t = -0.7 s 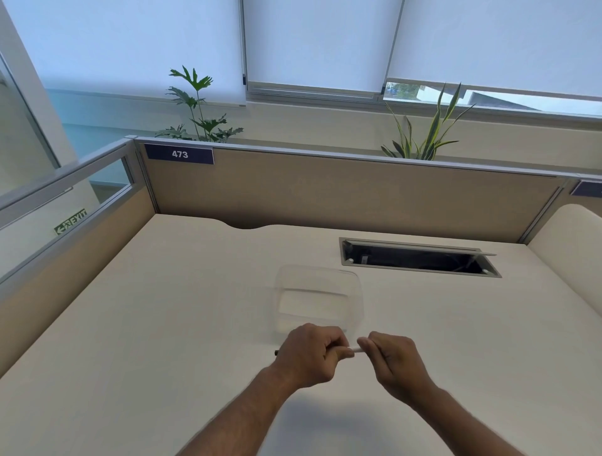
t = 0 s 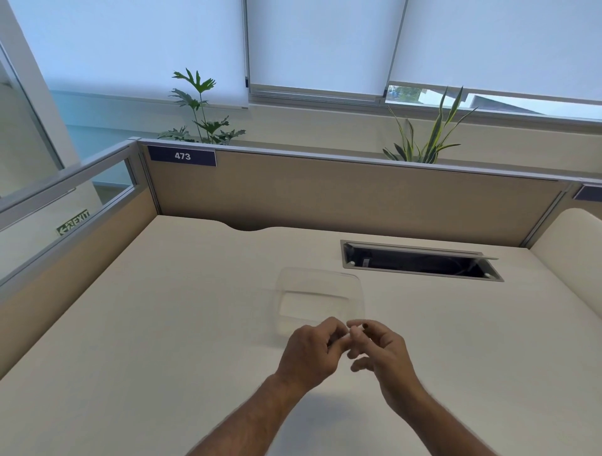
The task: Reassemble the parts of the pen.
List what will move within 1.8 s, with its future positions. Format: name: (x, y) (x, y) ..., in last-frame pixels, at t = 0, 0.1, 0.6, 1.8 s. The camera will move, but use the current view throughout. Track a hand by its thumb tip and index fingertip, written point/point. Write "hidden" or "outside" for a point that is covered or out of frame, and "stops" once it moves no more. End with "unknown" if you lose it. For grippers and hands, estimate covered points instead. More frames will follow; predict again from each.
white pen with black ends: (339, 338) (340, 338) (370, 341) (354, 341)
left hand: (351, 335)/(345, 334) (351, 334)/(347, 332) (325, 370)/(305, 343) (313, 390)/(287, 346)
right hand: (349, 331)/(344, 336) (346, 334)/(340, 333) (377, 302)/(358, 324) (350, 318)/(342, 325)

